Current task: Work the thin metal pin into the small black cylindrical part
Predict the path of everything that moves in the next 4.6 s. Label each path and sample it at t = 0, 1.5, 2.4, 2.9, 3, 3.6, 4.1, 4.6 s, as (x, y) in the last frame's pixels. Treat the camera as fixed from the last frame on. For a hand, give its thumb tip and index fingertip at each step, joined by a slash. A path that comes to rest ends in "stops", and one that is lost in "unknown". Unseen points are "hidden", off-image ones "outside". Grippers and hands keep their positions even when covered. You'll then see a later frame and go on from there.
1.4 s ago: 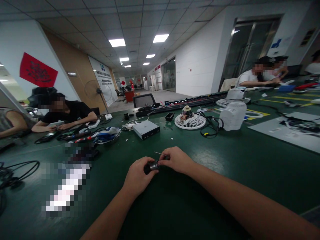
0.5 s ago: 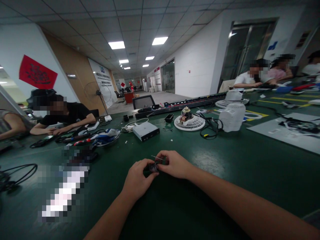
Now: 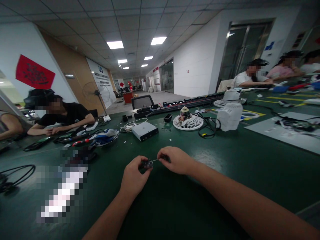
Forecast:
left hand: (150, 167)/(149, 162) (148, 169)/(148, 162) (154, 174)/(155, 166) (155, 175)/(155, 167) (154, 175)/(155, 166) (157, 174)/(157, 164) (151, 168)/(148, 160) (151, 170)/(151, 162)
right hand: (162, 160)/(159, 160) (160, 158)/(154, 154) (157, 168)/(155, 162) (156, 171)/(153, 165) (155, 170)/(154, 164) (157, 167)/(157, 165) (160, 161)/(156, 161) (162, 163)/(158, 164)

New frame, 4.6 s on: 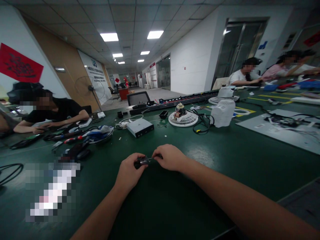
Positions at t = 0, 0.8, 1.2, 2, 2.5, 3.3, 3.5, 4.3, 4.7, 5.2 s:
thin metal pin tool with dark handle: (156, 157) (154, 163) (154, 155) (155, 156) (155, 156) (155, 156) (154, 160) (155, 156) (155, 155) (156, 151)
right hand: (156, 159)/(152, 159) (153, 170)/(152, 168) (152, 163)/(153, 160) (152, 160)/(149, 159) (152, 161)/(150, 162) (151, 161)/(150, 162) (151, 164)/(151, 164) (151, 161)/(151, 160) (151, 160)/(151, 160) (154, 153)/(153, 152)

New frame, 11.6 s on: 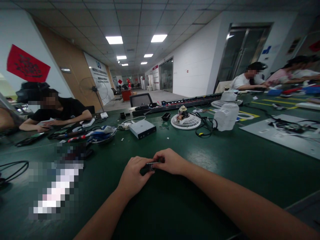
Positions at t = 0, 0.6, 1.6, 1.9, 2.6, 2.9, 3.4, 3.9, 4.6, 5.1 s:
small black cylindrical part: (146, 168) (140, 161) (145, 165) (145, 166) (143, 162) (140, 161) (142, 163) (144, 164) (146, 165) (146, 165)
thin metal pin tool with dark handle: (157, 161) (157, 154) (159, 161) (159, 162) (158, 156) (156, 160) (157, 160) (157, 156) (157, 158) (156, 160)
left hand: (151, 171)/(154, 161) (144, 164)/(143, 158) (146, 167)/(150, 160) (147, 168)/(150, 160) (147, 163)/(146, 155) (144, 163)/(143, 154) (145, 165)/(145, 158) (147, 167)/(148, 159) (152, 170)/(153, 160) (152, 168)/(153, 159)
right hand: (152, 167)/(153, 165) (157, 156)/(153, 156) (158, 164)/(153, 163) (158, 165)/(154, 164) (157, 159)/(156, 159) (153, 164)/(154, 161) (155, 163)/(155, 162) (156, 159)/(156, 159) (153, 163)/(152, 162) (153, 165)/(152, 161)

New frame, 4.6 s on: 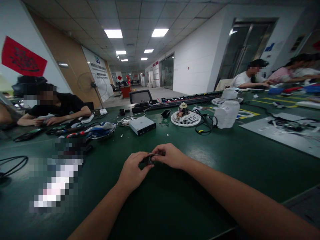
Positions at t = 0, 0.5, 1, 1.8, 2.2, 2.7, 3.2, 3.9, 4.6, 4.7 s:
small black cylindrical part: (146, 161) (146, 161) (140, 158) (143, 161) (145, 163) (140, 158) (139, 158) (146, 163) (142, 158) (144, 160)
left hand: (151, 166)/(152, 156) (151, 164)/(152, 155) (144, 160)/(143, 153) (146, 163)/(149, 156) (148, 165)/(151, 157) (144, 160)/(143, 152) (142, 160)/(141, 153) (149, 166)/(152, 157) (145, 161)/(145, 155) (146, 163)/(147, 157)
right hand: (152, 159)/(151, 158) (152, 161)/(152, 157) (156, 154)/(154, 153) (159, 159)/(154, 159) (158, 161)/(155, 162) (152, 163)/(154, 161) (155, 155)/(152, 154) (153, 162)/(152, 158) (158, 154)/(155, 154) (158, 155)/(155, 155)

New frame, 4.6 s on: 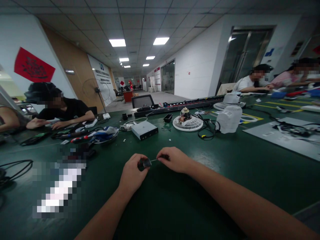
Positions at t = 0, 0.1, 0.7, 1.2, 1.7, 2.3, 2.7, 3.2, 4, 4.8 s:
thin metal pin tool with dark handle: (159, 159) (160, 159) (159, 159) (159, 163) (161, 161) (162, 165) (159, 157) stops
left hand: (147, 167)/(147, 161) (149, 168)/(150, 163) (149, 170)/(152, 163) (150, 169)/(152, 161) (151, 168)/(152, 161) (148, 166)/(148, 159) (152, 166)/(153, 160) (153, 170)/(156, 161) (151, 168)/(152, 164) (149, 169)/(147, 158)
right hand: (160, 159)/(157, 160) (160, 160)/(157, 160) (161, 161)/(157, 162) (160, 164)/(158, 164) (160, 163)/(157, 163) (160, 173)/(162, 166) (156, 161)/(153, 161) (156, 162)/(156, 163) (154, 165)/(153, 163) (159, 160)/(158, 161)

